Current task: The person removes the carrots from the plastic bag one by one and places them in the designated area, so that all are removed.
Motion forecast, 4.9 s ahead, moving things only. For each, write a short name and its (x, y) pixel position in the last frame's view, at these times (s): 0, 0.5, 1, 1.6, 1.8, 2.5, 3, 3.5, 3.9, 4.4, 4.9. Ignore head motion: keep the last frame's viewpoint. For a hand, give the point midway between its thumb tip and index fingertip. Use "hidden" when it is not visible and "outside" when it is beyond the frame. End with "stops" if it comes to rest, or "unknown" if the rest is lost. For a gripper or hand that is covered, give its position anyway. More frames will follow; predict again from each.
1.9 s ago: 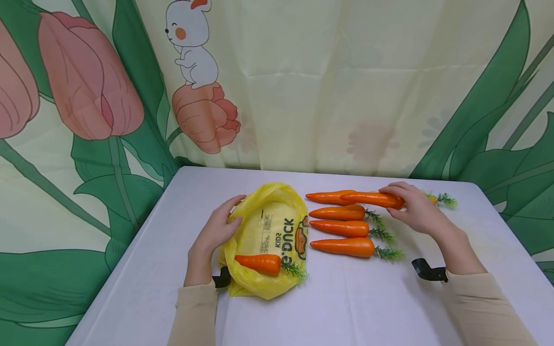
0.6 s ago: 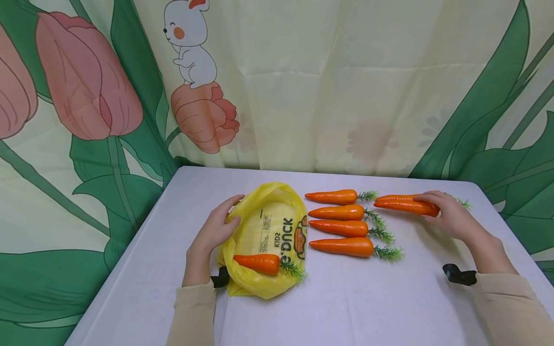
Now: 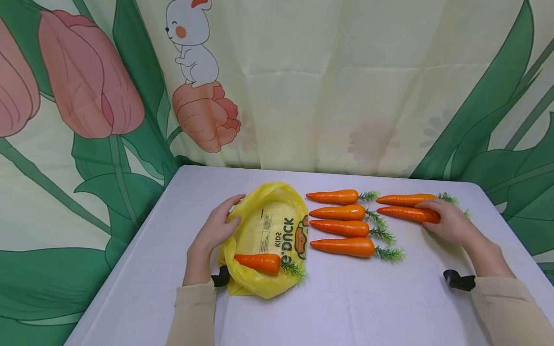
right hand: (425, 217) (429, 218) (431, 217) (414, 205) (406, 204) (368, 201) (334, 206) (312, 213) (294, 222) (278, 231) (267, 240)

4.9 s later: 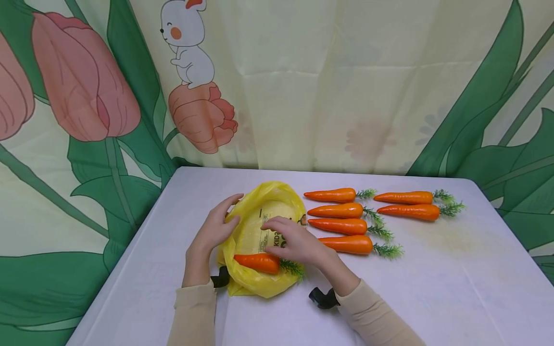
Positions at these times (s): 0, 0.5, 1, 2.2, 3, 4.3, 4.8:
orange toy carrot: (261, 262) (261, 262) (261, 261) (261, 256) (271, 243) (335, 219) (357, 219)
right hand: (266, 240) (261, 250) (257, 260) (264, 260) (279, 245) (343, 222) (366, 222)

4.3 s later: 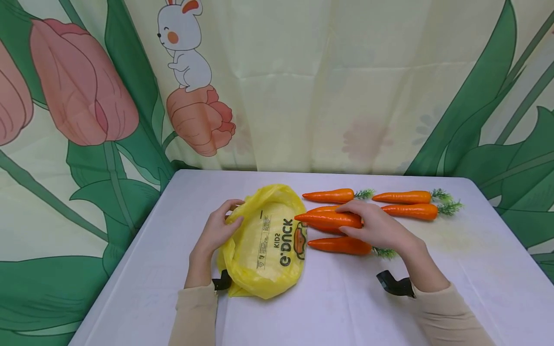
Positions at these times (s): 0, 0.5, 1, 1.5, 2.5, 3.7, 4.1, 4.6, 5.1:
orange toy carrot: (333, 219) (356, 219) (378, 217) (399, 220) (419, 220) (422, 228) stops
right hand: (342, 222) (364, 222) (387, 219) (408, 222) (428, 222) (432, 229) (440, 231) stops

